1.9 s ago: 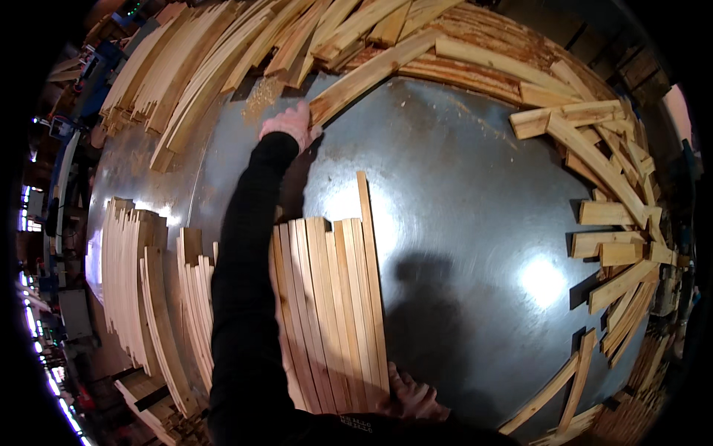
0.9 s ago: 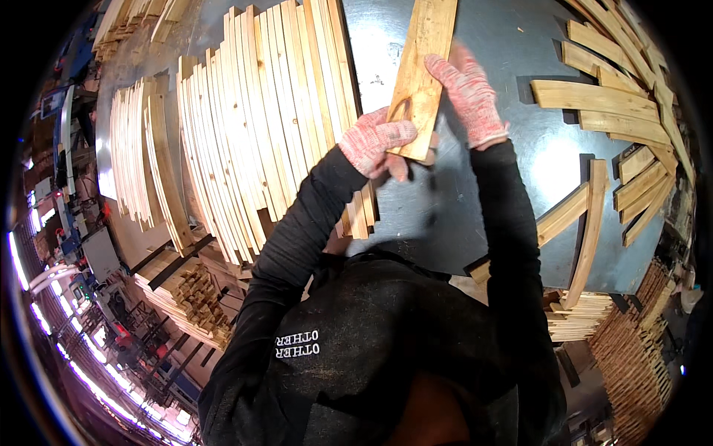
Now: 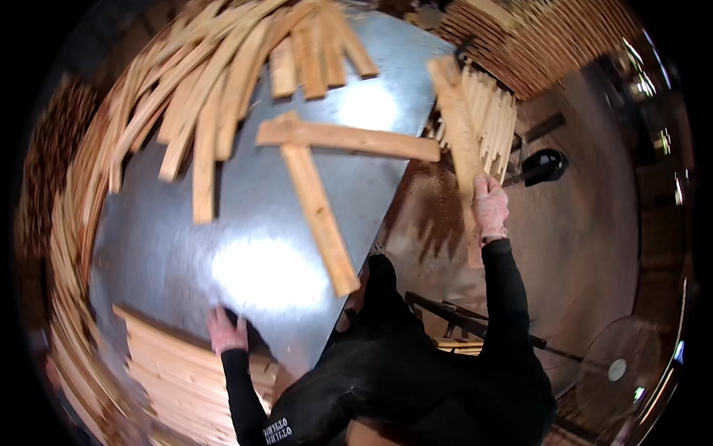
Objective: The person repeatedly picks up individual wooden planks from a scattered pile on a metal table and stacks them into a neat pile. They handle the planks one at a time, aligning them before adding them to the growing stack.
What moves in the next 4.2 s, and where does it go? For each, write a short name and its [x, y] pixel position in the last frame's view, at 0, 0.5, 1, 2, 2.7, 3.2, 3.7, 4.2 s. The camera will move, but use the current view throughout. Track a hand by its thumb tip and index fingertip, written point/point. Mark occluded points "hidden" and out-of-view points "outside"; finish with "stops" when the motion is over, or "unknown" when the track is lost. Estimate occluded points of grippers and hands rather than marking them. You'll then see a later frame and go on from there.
wide plank with dark knot: [466, 151] [475, 112] hidden hidden hidden hidden hidden hidden
pale wooden plank: [317, 206] [302, 181] [311, 187] [185, 322] hidden hidden hidden hidden
reddish wooden plank: [348, 138] [348, 138] [348, 138] [196, 260] [198, 280] hidden hidden hidden
large bundle of aligned planks: [189, 385] [189, 385] [189, 385] [189, 385] [199, 373] [196, 367] [189, 359] [199, 353]
left hand: [240, 319]/[220, 307] [303, 241]/[264, 227] [330, 227]/[296, 230] [197, 308]/[184, 313] [203, 425]/[211, 430] [206, 416]/[211, 417] [130, 328]/[117, 322] [129, 314]/[132, 312]
right hand: [479, 178]/[482, 178] [478, 107]/[478, 110] [411, 160]/[396, 124] [206, 285]/[215, 285] [189, 307]/[194, 292] [160, 288]/[164, 268] [174, 278]/[172, 261] [196, 298]/[194, 277]

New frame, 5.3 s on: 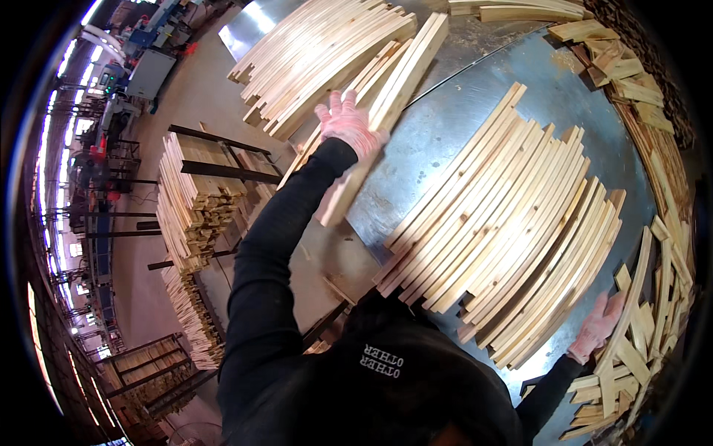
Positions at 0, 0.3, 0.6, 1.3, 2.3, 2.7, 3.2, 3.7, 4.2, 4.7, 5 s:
large bundle of aligned planks: [507, 229] [507, 229] [507, 229] [507, 229] [504, 210] [497, 202] [545, 144] [504, 139] [454, 209] [426, 210] [433, 201]
small bunch of long planks: [351, 100] [351, 107] [317, 113] [167, 237] hidden hidden hidden hidden hidden hidden hidden
pair of pale planks: [388, 111] [379, 100] [337, 101] [175, 229] hidden hidden hidden hidden hidden hidden hidden
left hand: [381, 134]/[357, 118] [364, 135]/[342, 100] [331, 142]/[300, 110] [178, 228]/[165, 237] [472, 134]/[470, 114] [470, 114]/[467, 100] [492, 31]/[496, 36] [451, 54]/[454, 45] [395, 159]/[390, 128] [357, 116]/[369, 85] [403, 110]/[426, 86]
right hand: [607, 295]/[622, 291] [585, 308]/[601, 304] [585, 262]/[602, 246] [268, 190]/[261, 174] [589, 251]/[589, 260] [590, 225]/[598, 223] [656, 219]/[644, 194] [614, 203]/[628, 193] [512, 265]/[535, 258] [483, 273]/[508, 267] [493, 269]/[513, 263]

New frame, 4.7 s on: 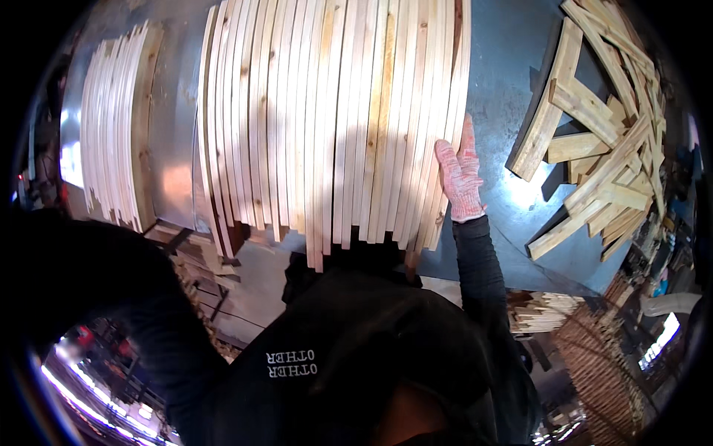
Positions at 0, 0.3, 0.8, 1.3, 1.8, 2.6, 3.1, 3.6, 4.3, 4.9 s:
large bundle of aligned planks: [334, 123] [334, 110] [351, 102] [344, 130] [344, 130] [344, 130] [344, 130] [341, 142] [332, 172] [349, 136]
long yellowish plank: hidden hidden hidden [387, 108] [269, 139] [257, 270] [205, 321] [92, 285] [190, 289] [211, 194]
reddish wooden plank: hidden hidden [466, 111] [471, 111] [481, 125] hidden hidden hidden hidden [475, 126]
left hand: [193, 109]/[176, 76] [214, 67]/[216, 25] outside [426, 12]/outside unknown
right hand: [439, 143]/[463, 118] [447, 133]/[466, 110] [452, 159]/[467, 131] [446, 169]/[472, 149] [462, 158]/[472, 141] [295, 313]/[287, 290] [223, 334]/[200, 308] [412, 55]/[410, 8] [497, 51]/[530, 36] [422, 184]/[439, 149]

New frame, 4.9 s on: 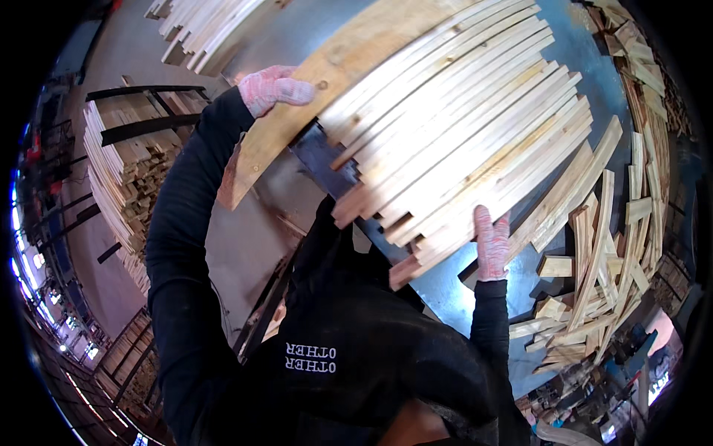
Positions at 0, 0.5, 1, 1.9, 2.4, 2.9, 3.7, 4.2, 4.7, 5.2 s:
large bundle of aligned planks: [457, 134] [452, 85] [430, 61] [530, 108] [458, 73] [392, 16] outside stops
long yellowish plank: [317, 78] [274, 57] [227, 138] [408, 128] [320, 120] [147, 160] [115, 235] [129, 188] hidden hidden
reddish wooden plank: [546, 206] [546, 206] [546, 206] [546, 206] [546, 206] [546, 206] hidden hidden [543, 148] [537, 193]
left hand: [305, 89]/[322, 82] [281, 44]/[266, 24] [218, 172]/[238, 156] [353, 157]/[409, 114] [269, 155]/[328, 130] [135, 180]/[161, 157] [117, 232]/[105, 244] [125, 186]/[119, 192] [131, 128]/[121, 126] [427, 153]/[448, 168]
right hand: [478, 207]/[498, 192] [483, 169]/[502, 153] [325, 105]/[324, 96] [269, 358]/[251, 332] [471, 148]/[495, 144] [430, 60]/[466, 61] [446, 1]/[458, 14] [403, 48]/[425, 37] [510, 189]/[549, 212] [512, 227]/[511, 219]

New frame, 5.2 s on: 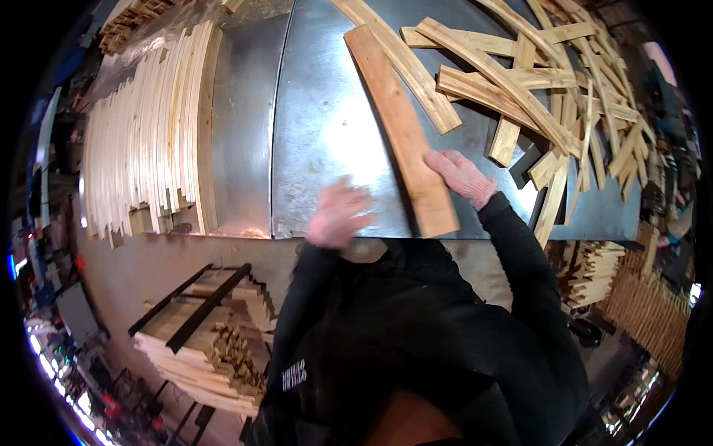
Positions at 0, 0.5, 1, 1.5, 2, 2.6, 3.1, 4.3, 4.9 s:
reddish wooden plank: [401, 128] [363, 97] [401, 124] [401, 135] [388, 141] [317, 153] [297, 129] hidden hidden
pale wooden plank: [403, 61] [398, 94] [407, 116] [387, 112] [369, 108] [257, 137] [309, 118] hidden hidden
tan wooden plank: [501, 78] [501, 78] [425, 132] [411, 115] [398, 159] hidden hidden hidden hidden
slim wooden plank: hidden hidden hidden [592, 167] [576, 127] [544, 85] [330, 110] hidden hidden
small stack of aligned planks: hidden hidden hidden hidden hidden hidden [315, 127] [340, 100] [365, 100]
plank with rough knot: hidden [561, 65] [561, 65] [561, 65] [561, 65] [561, 65] [561, 65] [561, 65] [537, 108]
left hand: [313, 198]/[343, 185] [397, 158]/[400, 159] [433, 156]/[442, 151] [414, 147]/[423, 145] [422, 151]/[414, 146] [322, 162]/[327, 157] [347, 172]/[291, 157] [367, 196]/[313, 162] [477, 156]/[470, 149]
right hand: [427, 164]/[433, 156] [421, 191]/[428, 165] [453, 175]/[465, 149] [443, 144]/[451, 130] [561, 170]/[573, 174] [530, 144]/[537, 117] [344, 164]/[351, 153] [467, 43]/[471, 32] [565, 122]/[577, 123]

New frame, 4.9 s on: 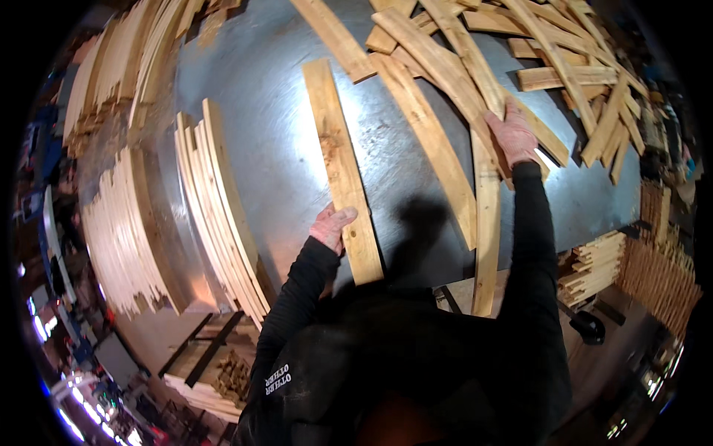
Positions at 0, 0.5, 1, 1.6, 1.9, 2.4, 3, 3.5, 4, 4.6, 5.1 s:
small stack of aligned planks: [217, 212] [217, 212] [211, 217] [229, 228] [229, 228] [229, 228] [229, 228] [229, 228] [229, 228] [229, 228] [234, 207]
plank with rough knot: [343, 173] [278, 191] [217, 199] [190, 264] [181, 259] [193, 261] [186, 246] stops
broad wooden plank: [451, 78] [422, 110] [325, 113] hidden hidden hidden hidden hidden hidden hidden hidden
tan wooden plank: hidden [392, 141] [392, 141] [362, 145] [334, 144] hidden hidden hidden hidden hidden hidden
knotted wooden plank: hidden hidden hidden hidden hidden [335, 141] [322, 167] [297, 133] [264, 158] [264, 218] hidden
pale wooden plank: hidden hidden hidden hidden hidden hidden [443, 182] [345, 142] [272, 156] [269, 177] [258, 169]
tan wooden plank: hidden hidden hidden hidden hidden hidden [360, 138] [360, 138] [384, 144] [296, 152] [269, 173]
left hand: [352, 210]/[352, 198] [296, 231]/[283, 226] [263, 256]/[220, 251] [201, 266]/[202, 261] [199, 272]/[198, 271] [212, 275]/[197, 272] [332, 219]/[330, 204] [325, 224]/[290, 206] [300, 237]/[265, 224] [311, 234]/[291, 228] [308, 251]/[269, 243]
right hand: [483, 111]/[507, 102] [437, 145]/[422, 139] [369, 159]/[373, 137] [354, 159]/[369, 116] [329, 166]/[335, 143] [356, 184]/[364, 141] [407, 188]/[426, 139] [313, 80]/[326, 76] [433, 179]/[433, 135] [290, 153]/[302, 153] [237, 75]/[245, 48]

